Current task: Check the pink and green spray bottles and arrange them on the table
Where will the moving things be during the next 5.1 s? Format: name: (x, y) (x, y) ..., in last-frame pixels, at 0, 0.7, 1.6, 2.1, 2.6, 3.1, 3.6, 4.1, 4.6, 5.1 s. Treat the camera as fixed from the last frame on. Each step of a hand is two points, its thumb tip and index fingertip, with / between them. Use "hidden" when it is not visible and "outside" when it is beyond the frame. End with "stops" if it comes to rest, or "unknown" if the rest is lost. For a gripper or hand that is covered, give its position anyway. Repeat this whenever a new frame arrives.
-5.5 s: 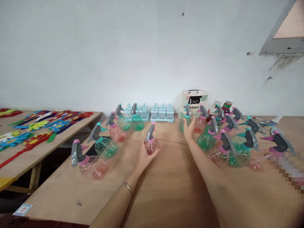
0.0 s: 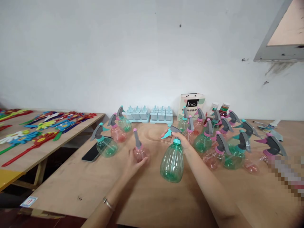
dark green spray bottle: (173, 160) (170, 154) (170, 155) (169, 155) (190, 149) (190, 149) stops
pink spray bottle: (141, 151) (149, 142) (149, 143) (149, 143) (150, 143) (150, 143) (159, 145) (162, 148) (162, 155) (162, 156)
green spray bottle: (106, 144) (106, 144) (106, 144) (106, 144) (106, 144) (106, 144) (106, 144) (106, 144) (128, 144) (136, 144)
left hand: (146, 157)/(138, 148) (154, 148)/(147, 138) (154, 148)/(147, 138) (154, 148)/(147, 138) (154, 149)/(147, 139) (154, 149)/(147, 139) (160, 157)/(156, 146) (124, 139)/(112, 135) (133, 141)/(125, 135) (140, 143)/(134, 136)
right hand: (171, 133)/(166, 134) (173, 129)/(173, 132) (173, 129)/(172, 132) (171, 130)/(169, 133) (186, 138)/(187, 141) (191, 143)/(202, 134) (152, 145)/(160, 130) (158, 137)/(156, 134) (164, 131)/(161, 130) (165, 134)/(162, 132)

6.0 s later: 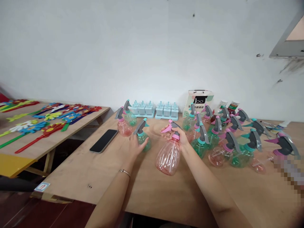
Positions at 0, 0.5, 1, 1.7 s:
pink spray bottle: (170, 154) (166, 153) (169, 133) (173, 121)
right hand: (171, 128)/(169, 129) (166, 128)/(164, 129) (169, 117)/(169, 118) (167, 124)/(178, 119)

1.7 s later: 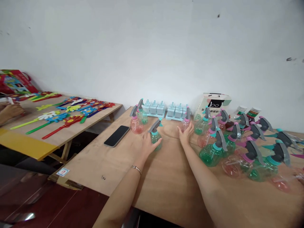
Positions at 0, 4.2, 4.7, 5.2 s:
pink spray bottle: (185, 124) (192, 116) stops
green spray bottle: (156, 137) (187, 135) (191, 134) (191, 134)
pink spray bottle: (136, 123) (155, 133) (156, 134) (167, 141)
left hand: (160, 138)/(153, 131) (161, 139)/(152, 130) (161, 138)/(153, 130) (171, 150)/(164, 139)
right hand: (178, 126)/(190, 122) (185, 127)/(193, 119) (173, 134)/(179, 126) (160, 139)/(173, 121)

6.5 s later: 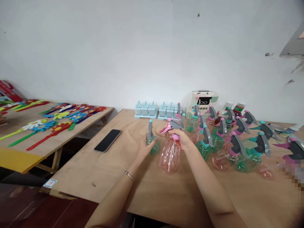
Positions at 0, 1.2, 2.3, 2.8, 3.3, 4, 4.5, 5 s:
pink spray bottle: (170, 152) (167, 148) (170, 147) (182, 153) stops
pale green spray bottle: (152, 141) (150, 140) (150, 140) (151, 141) (153, 142) (160, 147) (159, 150) (162, 150)
left hand: (155, 138)/(153, 133) (154, 138)/(151, 135) (154, 138)/(150, 135) (155, 139)/(150, 135) (160, 140)/(156, 124) (158, 120)/(158, 125) (165, 126)/(166, 129) (167, 126)/(168, 131)
right hand: (168, 132)/(165, 130) (175, 130)/(174, 127) (173, 128)/(171, 127) (177, 142)/(184, 134) (178, 153)/(184, 143) (179, 153)/(184, 145) stops

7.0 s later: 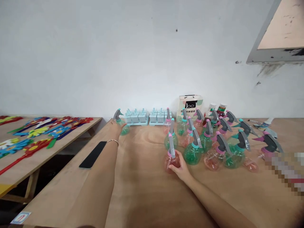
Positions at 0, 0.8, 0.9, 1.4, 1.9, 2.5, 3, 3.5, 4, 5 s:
green spray bottle: (171, 138) (171, 138) (171, 138) (171, 137) (171, 137) (170, 137) (170, 137) (169, 139) (169, 142) (162, 151)
pink spray bottle: (172, 160) (159, 163) (155, 163) (153, 168) (156, 175) (159, 164) (157, 166) (115, 147) (113, 137) (112, 138)
left hand: (125, 122)/(114, 120) (164, 149)/(162, 141) (159, 145)/(157, 140) (154, 138)/(153, 143) (158, 143)/(158, 145) (148, 137)/(151, 144) (152, 140)/(154, 147) (119, 132)/(116, 129) (115, 123)/(113, 124) (169, 146)/(163, 133)
right hand: (168, 165)/(172, 151) (167, 157)/(170, 145) (167, 148)/(175, 137) (165, 143)/(176, 134) (165, 143)/(175, 134) (165, 144)/(174, 134) (165, 145)/(174, 134) (165, 147)/(173, 135) (165, 149)/(173, 138) (157, 160)/(165, 145)

